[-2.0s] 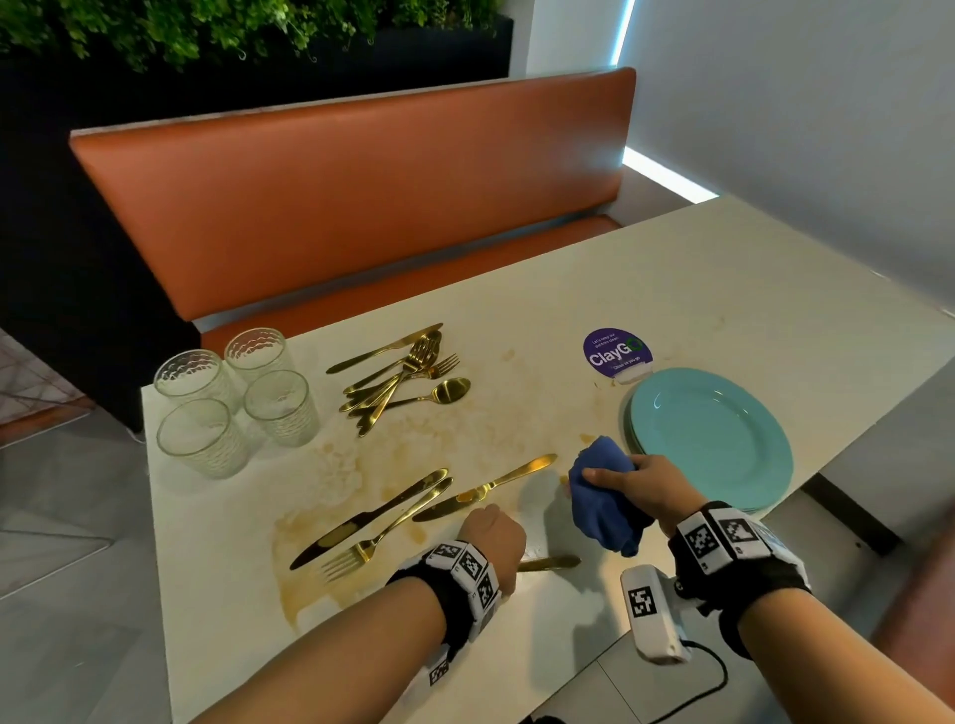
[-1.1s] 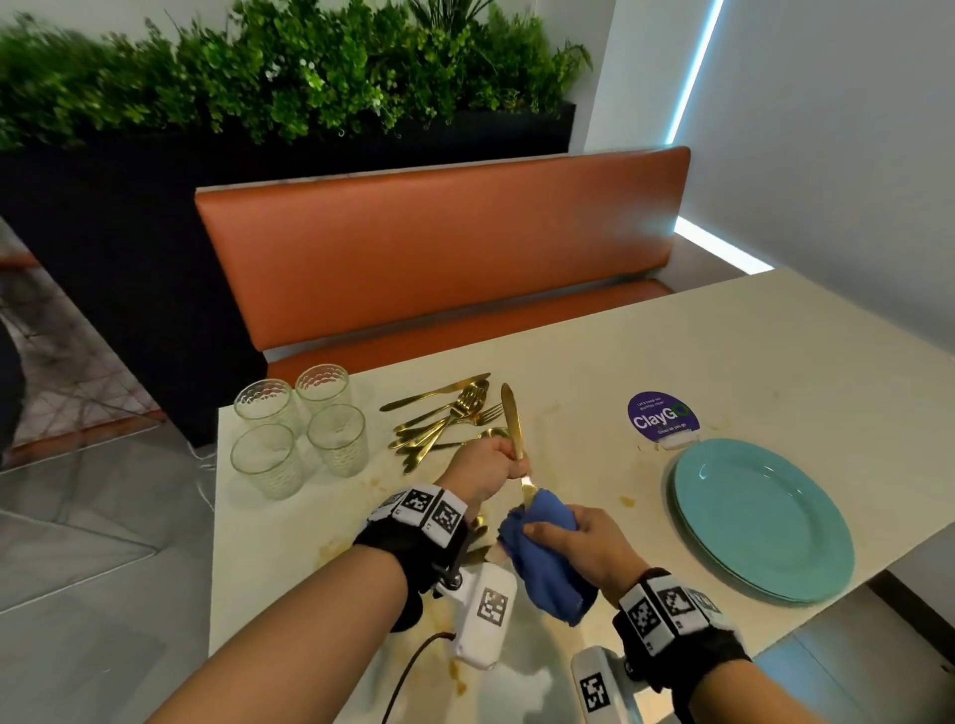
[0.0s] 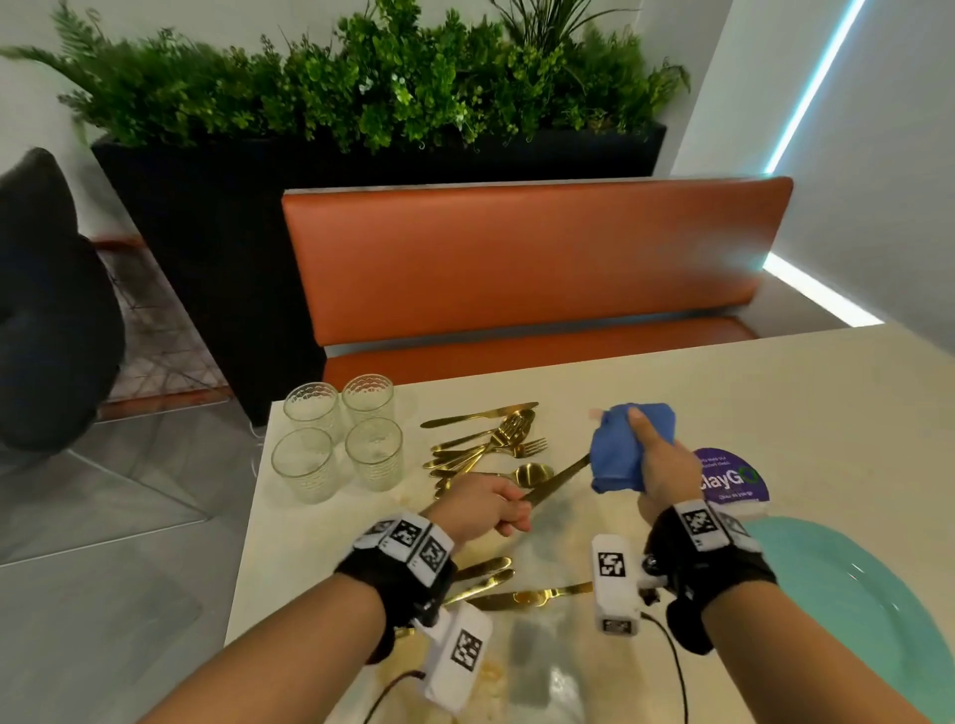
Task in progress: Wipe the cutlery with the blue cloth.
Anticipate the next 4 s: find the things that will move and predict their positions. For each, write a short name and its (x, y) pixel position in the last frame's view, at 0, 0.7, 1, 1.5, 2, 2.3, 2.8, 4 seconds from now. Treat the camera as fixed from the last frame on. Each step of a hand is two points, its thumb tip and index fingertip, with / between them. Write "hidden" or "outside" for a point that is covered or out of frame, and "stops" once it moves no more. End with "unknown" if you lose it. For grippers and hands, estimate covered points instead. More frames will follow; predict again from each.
blue cloth: (622, 446) (560, 504) (531, 491) (594, 461) (620, 481) (632, 514) (670, 587) (600, 622)
gold knife: (575, 470) (554, 439) (513, 425) (479, 405) (497, 420) (473, 426) stops
gold knife: (536, 597) (536, 597) (536, 597) (536, 597) (536, 597) (536, 597) (575, 585) (560, 484)
left hand: (527, 504)/(529, 503) (509, 478)/(513, 468) (522, 434)/(518, 442) (478, 400)/(473, 401) (498, 405)/(494, 406) (568, 540)/(562, 526) (556, 599)/(544, 588) (558, 472)/(556, 475)
right hand: (628, 411)/(632, 429) (536, 478)/(551, 491) (506, 473)/(522, 480) (570, 452)/(585, 451) (599, 465)/(616, 471) (611, 489)/(628, 499) (642, 556)/(665, 567) (578, 587)/(589, 595)

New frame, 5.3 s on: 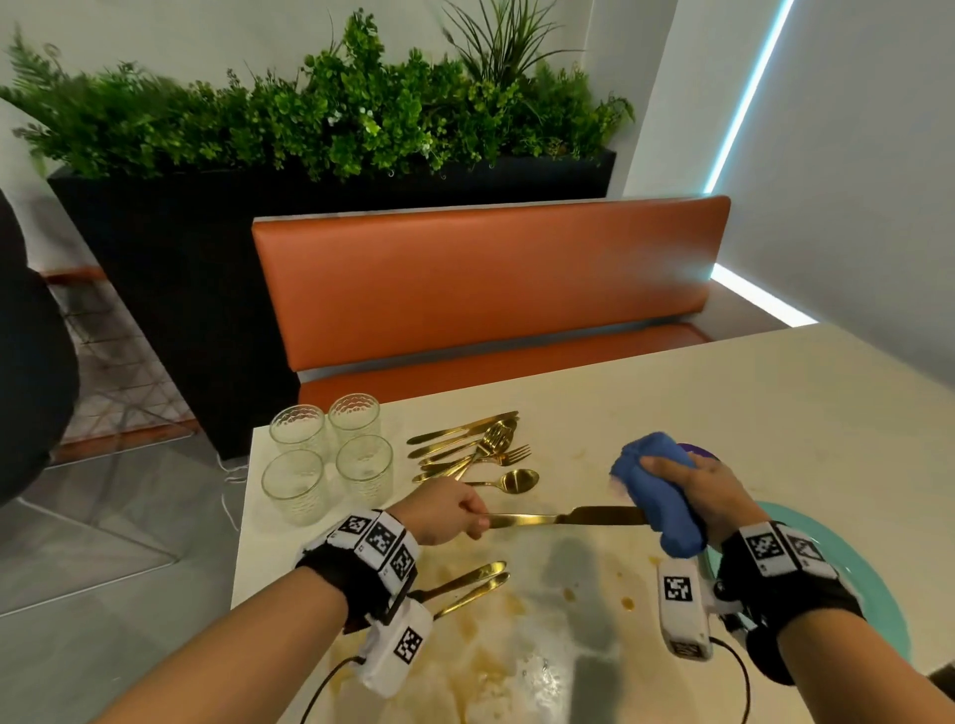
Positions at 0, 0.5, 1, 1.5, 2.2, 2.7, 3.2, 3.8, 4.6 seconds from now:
blue cloth: (660, 490) (596, 476) (553, 529) (537, 508) (590, 472) (589, 500) (570, 568) (512, 617) (597, 545)
gold knife: (560, 518) (558, 486) (565, 455) (533, 431) (469, 417) (464, 427) stops
gold fork: (460, 602) (460, 602) (460, 602) (460, 602) (460, 602) (460, 602) (465, 596) (498, 528) (519, 516)
left hand: (488, 517)/(491, 517) (513, 517)/(517, 517) (522, 541)/(524, 544) (535, 444)/(535, 454) (453, 415)/(448, 421) (482, 443)/(478, 442) (445, 625)/(441, 606) (513, 544)/(504, 541) (470, 490)/(469, 503)
right hand: (645, 461)/(644, 472) (617, 441)/(602, 454) (542, 485)/(549, 504) (513, 477)/(528, 487) (568, 452)/(584, 459) (572, 461)/(580, 486) (552, 533)/(559, 549) (484, 581)/(495, 593) (570, 544)/(584, 535)

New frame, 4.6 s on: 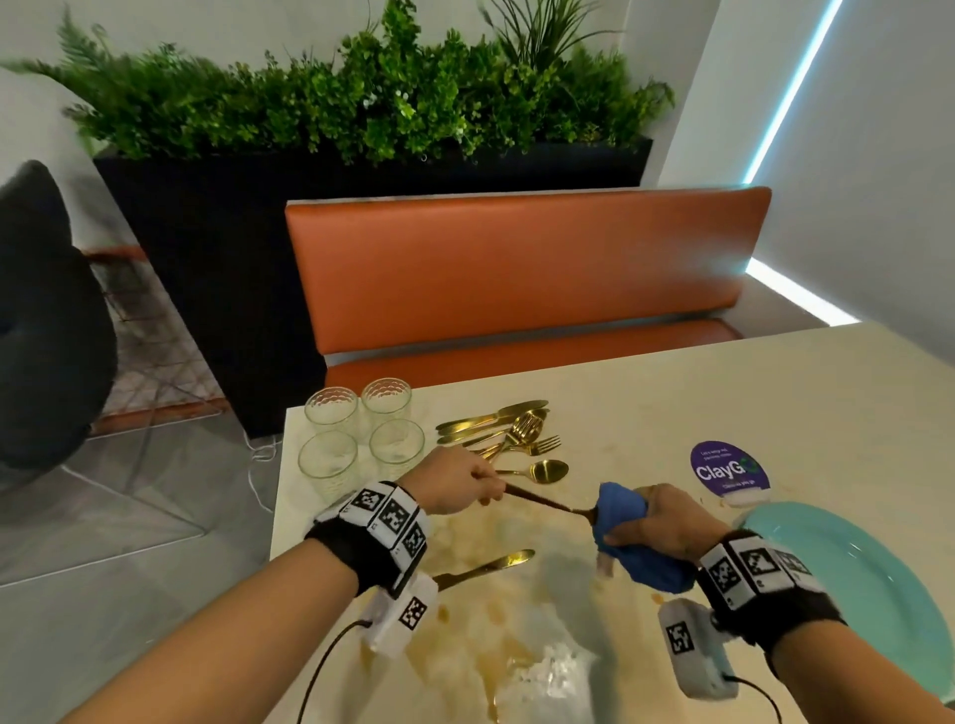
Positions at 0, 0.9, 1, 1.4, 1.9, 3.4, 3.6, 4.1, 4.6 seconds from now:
blue cloth: (634, 539) (568, 501) (577, 514) (556, 529) (605, 549) (614, 608) (599, 596) (561, 564) (652, 561)
gold fork: (558, 506) (584, 443) (590, 453) (543, 439) (527, 430) (510, 439) stops
gold knife: (466, 575) (466, 575) (466, 575) (466, 575) (466, 575) (481, 562) (492, 549) (539, 478) (591, 515)
left hand: (506, 478)/(504, 491) (569, 537)/(578, 548) (568, 535)/(567, 543) (552, 459)/(545, 472) (522, 457)/(507, 461) (465, 583)/(455, 560) (484, 565)/(474, 560) (546, 492)/(543, 488) (538, 493)/(538, 466)
right hand: (606, 536)/(620, 528) (549, 472)/(557, 491) (555, 479)/(567, 501) (527, 508)/(541, 515) (572, 540)/(589, 543) (578, 586)/(604, 596) (576, 553)/(587, 582) (535, 527)/(549, 558) (619, 560)/(634, 558)

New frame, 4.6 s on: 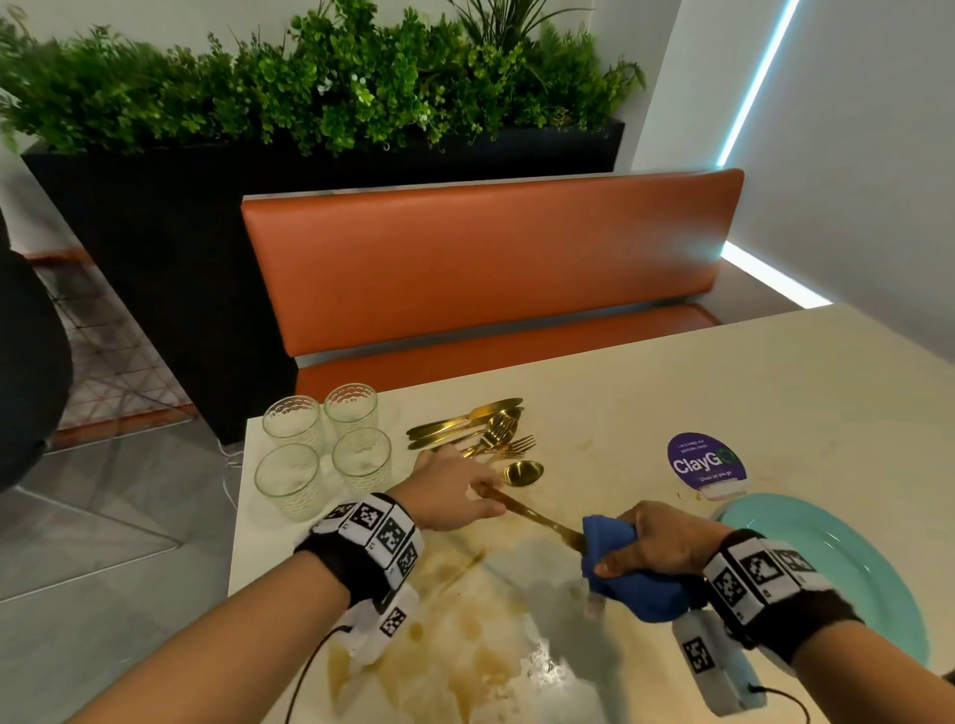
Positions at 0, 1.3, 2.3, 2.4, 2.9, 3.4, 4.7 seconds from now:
blue cloth: (627, 570) (590, 436) (532, 538) (541, 539) (580, 506) (575, 468) outside
gold knife: (560, 530) (576, 446) (508, 452) (505, 452) (465, 413) stops
left hand: (507, 503)/(509, 473) (541, 507)/(542, 506) (518, 464)/(519, 471) (512, 454)/(512, 460) (451, 413)/(446, 414) (529, 414)/(520, 421) outside
right hand: (593, 571)/(608, 567) (588, 389)/(578, 417) (499, 508)/(514, 526) (505, 517)/(523, 530) (549, 495)/(562, 497) (567, 464)/(555, 462) outside

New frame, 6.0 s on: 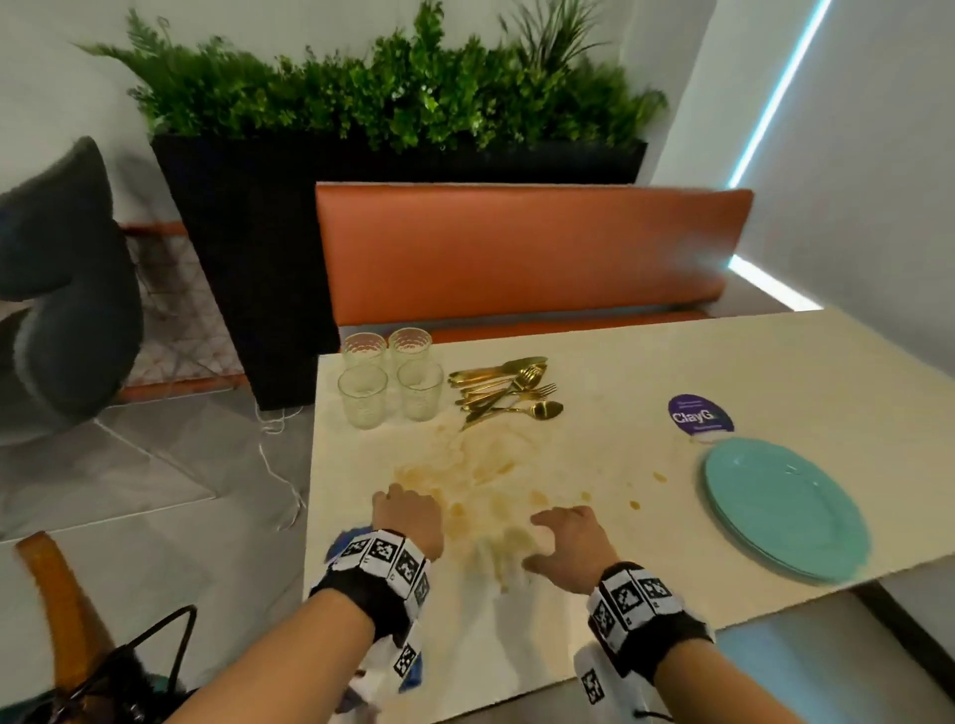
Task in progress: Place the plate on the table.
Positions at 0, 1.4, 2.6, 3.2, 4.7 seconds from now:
teal plate: (785, 505) (785, 503) (892, 490) (900, 485) (900, 485)
teal plate: hidden hidden (727, 438) (718, 507) (761, 519)
left hand: (432, 534)/(428, 517) (754, 436)/(747, 459) (706, 397)/(687, 407) (679, 438)/(675, 455) (586, 405)/(579, 411)
right hand: (521, 556)/(533, 512) (863, 525)/(861, 531) (930, 529)/(930, 539) (808, 521)/(807, 528) (770, 523)/(773, 538)

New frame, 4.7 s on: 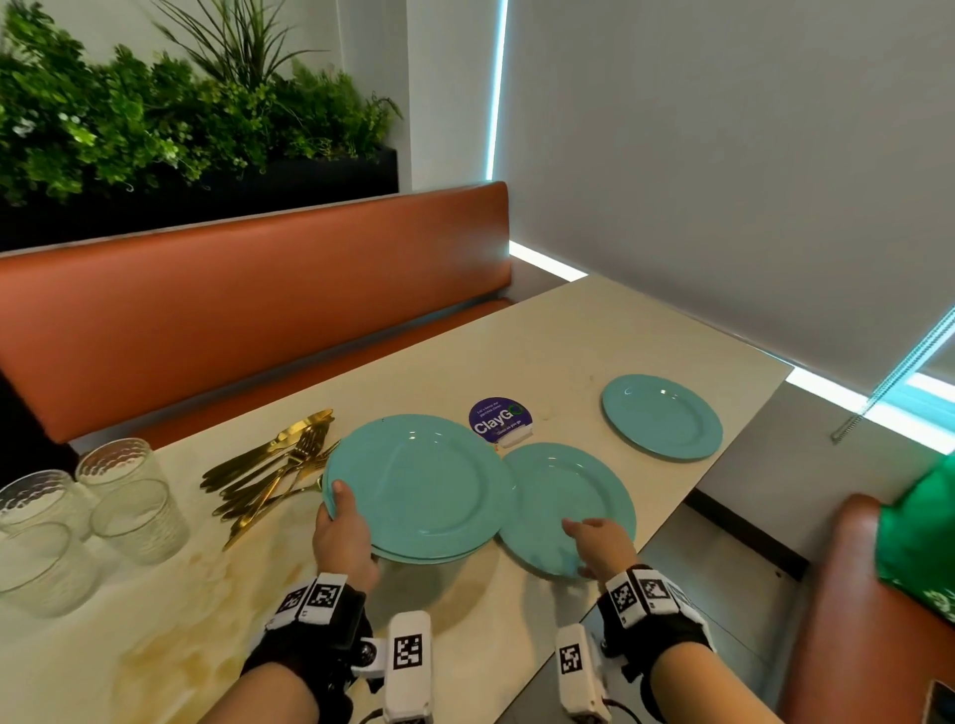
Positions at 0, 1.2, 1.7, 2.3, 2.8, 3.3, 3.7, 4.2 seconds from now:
teal plate: (564, 508) (529, 456) stops
teal plate: (418, 484) (538, 336) (541, 323) (538, 317) stops
teal plate: (419, 558) (417, 366) (438, 365) (438, 377) (436, 369) stops
left hand: (340, 481)/(344, 483) (360, 363)/(366, 370) (384, 360)/(390, 368) (385, 360)/(399, 373) (382, 382)/(381, 400) (396, 368)/(398, 380) stops
right hand: (562, 520)/(571, 530) (555, 359)/(556, 364) (541, 344)/(547, 357) (476, 370)/(472, 380) (464, 376)/(463, 385) (464, 390)/(476, 397) (526, 347)/(538, 348) (514, 347)/(518, 355)

